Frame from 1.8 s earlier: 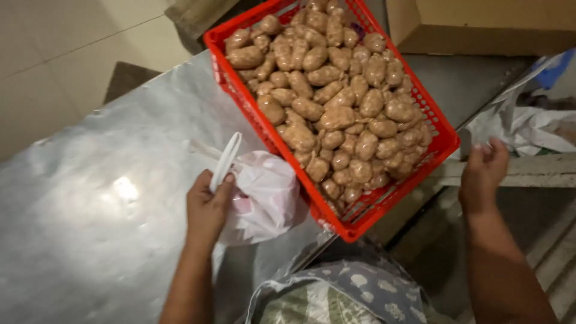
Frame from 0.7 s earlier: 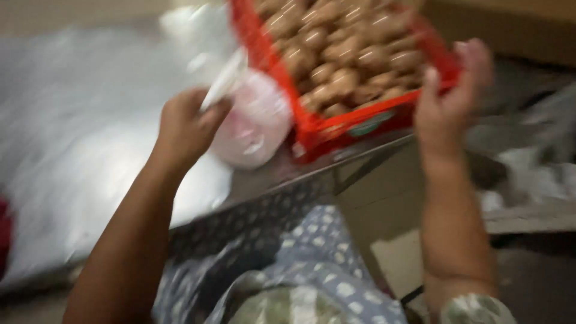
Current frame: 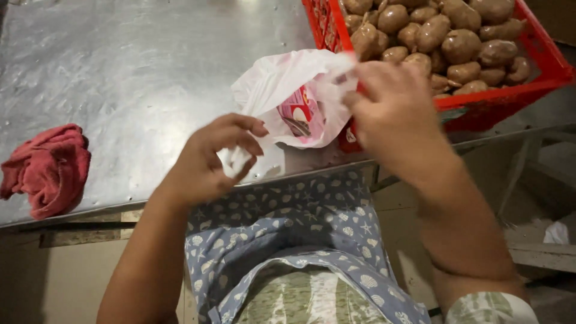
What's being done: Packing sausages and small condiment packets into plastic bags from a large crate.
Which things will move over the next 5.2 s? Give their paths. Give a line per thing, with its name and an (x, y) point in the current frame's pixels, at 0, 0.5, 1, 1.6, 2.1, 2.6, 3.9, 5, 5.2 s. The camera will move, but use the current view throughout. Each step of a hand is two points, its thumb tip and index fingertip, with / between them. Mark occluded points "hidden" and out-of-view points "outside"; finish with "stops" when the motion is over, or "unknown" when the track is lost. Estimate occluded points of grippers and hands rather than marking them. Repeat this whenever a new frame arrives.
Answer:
light pink printed packet: (299, 110) (302, 101) (373, 127) (393, 145) (392, 159) (316, 207) (251, 166) (217, 174) (221, 175)
left hand: (256, 161)/(258, 156) (257, 161)/(263, 154) (256, 164)/(261, 158) (307, 193)/(314, 173) (254, 163)/(274, 146) (308, 228)/(308, 199) (259, 136)/(239, 138) (237, 164)/(245, 161) (241, 165)/(248, 159)
right hand: (357, 104)/(345, 93) (335, 126)/(303, 112) (402, 127)/(399, 130) (430, 151)/(414, 151) (397, 179)/(401, 167) (334, 225)/(341, 227) (315, 142)/(291, 131) (298, 128)/(294, 109) (299, 127)/(292, 108)

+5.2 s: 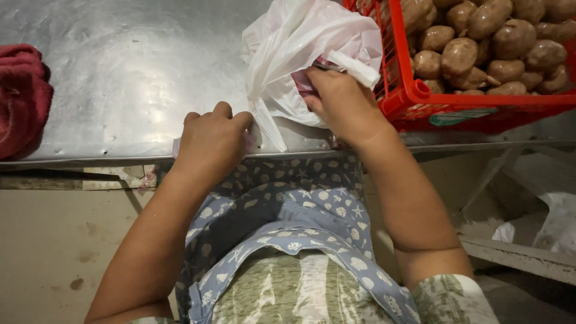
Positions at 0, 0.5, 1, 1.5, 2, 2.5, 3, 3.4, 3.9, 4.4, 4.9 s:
white plastic carrier bag: (308, 59) (309, 57) (305, 61) (306, 57) (319, 47) (319, 47) (319, 47) (319, 47) (332, 43) (258, 12) (189, 17)
light pink printed packet: (214, 142) (247, 140) (250, 139) (248, 140) (245, 139) (242, 139) (235, 145) (203, 65) (392, 59) (254, 28) (197, 17)
stack of bright pink printed pouches: (306, 81) (308, 77) (321, 44) (349, 31) outside (472, 27) (495, 26) stops
left hand: (237, 134)/(246, 127) (246, 135)/(244, 127) (242, 131)/(243, 126) (248, 136)/(242, 130) (241, 133)/(243, 119) (237, 132)/(240, 124) (231, 128)/(233, 112) (128, 14)/outside (369, 47)/(397, 5) (255, 16)/outside (201, 37)/outside
right hand: (309, 100)/(305, 77) (315, 86)/(315, 76) (344, 64)/(337, 42) (398, 14)/(385, 20) outside (528, 13)/outside outside (365, 90)/(395, 36) (500, 27)/(450, 49) (410, 41)/(391, 23) (446, 1)/outside

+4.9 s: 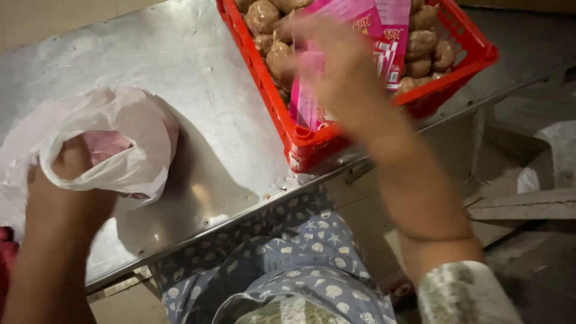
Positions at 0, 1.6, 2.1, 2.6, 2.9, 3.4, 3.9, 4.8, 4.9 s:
white plastic carrier bag: (104, 146) (61, 136) stops
light pink printed packet: (106, 146) (87, 147) (87, 147) (87, 147) (87, 147) (87, 147) (87, 147) hidden hidden
left hand: (114, 162)/(81, 121) outside unknown
right hand: (284, 61)/(286, 30) outside outside outside outside outside outside outside outside

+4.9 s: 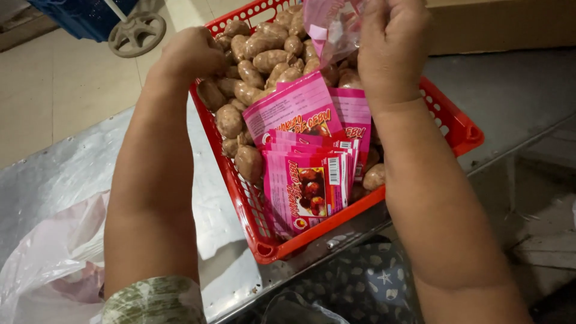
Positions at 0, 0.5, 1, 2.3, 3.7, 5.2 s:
pink pouch with clear back: (331, 29) (325, 28) (329, 15) outside outside outside
string of linked brown sausages: (219, 50) (204, 15) outside outside (203, 7) outside
left hand: (217, 65)/(213, 61) outside/(130, 13) outside outside outside outside
right hand: outside/(380, 24) outside/(375, 19) outside outside outside outside

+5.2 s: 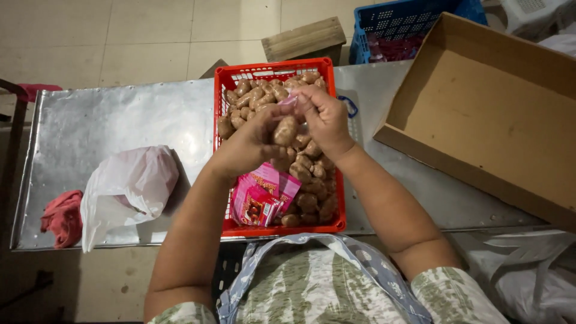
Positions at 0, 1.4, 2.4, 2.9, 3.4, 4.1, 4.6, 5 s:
pink pouch with clear back: (290, 108) (283, 111) (271, 118) (280, 127) (281, 126) (298, 128) (301, 125) (295, 131)
string of linked brown sausages: (284, 133) (269, 126) (268, 121) (280, 131) (279, 128) (298, 134) (301, 129) (297, 134)
left hand: (286, 160)/(297, 110) (277, 134)/(275, 128) (258, 132)/(250, 118) (290, 164)/(280, 136) (272, 163)/(283, 137) (275, 152)/(276, 141) (279, 145)/(274, 140) (283, 151)/(277, 155)
right hand: (300, 90)/(289, 89) (238, 146)/(249, 140) (276, 152)/(275, 120) (285, 131)/(279, 125) (289, 136)/(286, 128) (309, 123)/(299, 121) stops

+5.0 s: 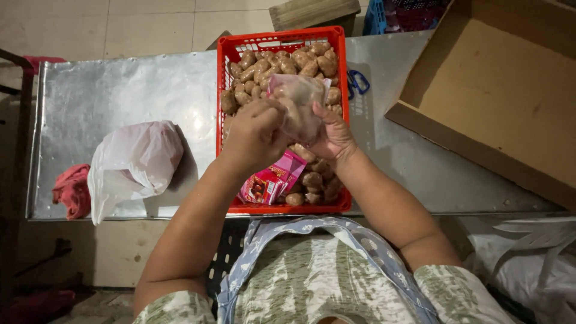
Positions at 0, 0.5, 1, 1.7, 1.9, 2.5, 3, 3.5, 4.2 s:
pink pouch with clear back: (298, 106) (300, 110) (303, 117) (300, 122) (307, 116) (312, 121) (309, 135) (268, 69) (407, 173)
string of linked brown sausages: (300, 110) (302, 114) (305, 123) (300, 128) (310, 123) (318, 131) (310, 142) (269, 76) (409, 175)
left hand: (284, 127)/(277, 132) (294, 131)/(283, 137) (296, 105)/(286, 105) (292, 100)/(291, 111) (279, 99)/(273, 96) (284, 114)/(270, 100) (303, 112)/(301, 114) (262, 63)/(256, 66) (400, 161)/(393, 163)
right hand: (312, 102)/(299, 93) (311, 108)/(300, 98) (308, 116)/(304, 106) (310, 113)/(297, 110) (324, 107)/(307, 98) (337, 109)/(319, 106) (303, 125)/(309, 130) (427, 119)/(431, 113) (423, 160)/(415, 156)

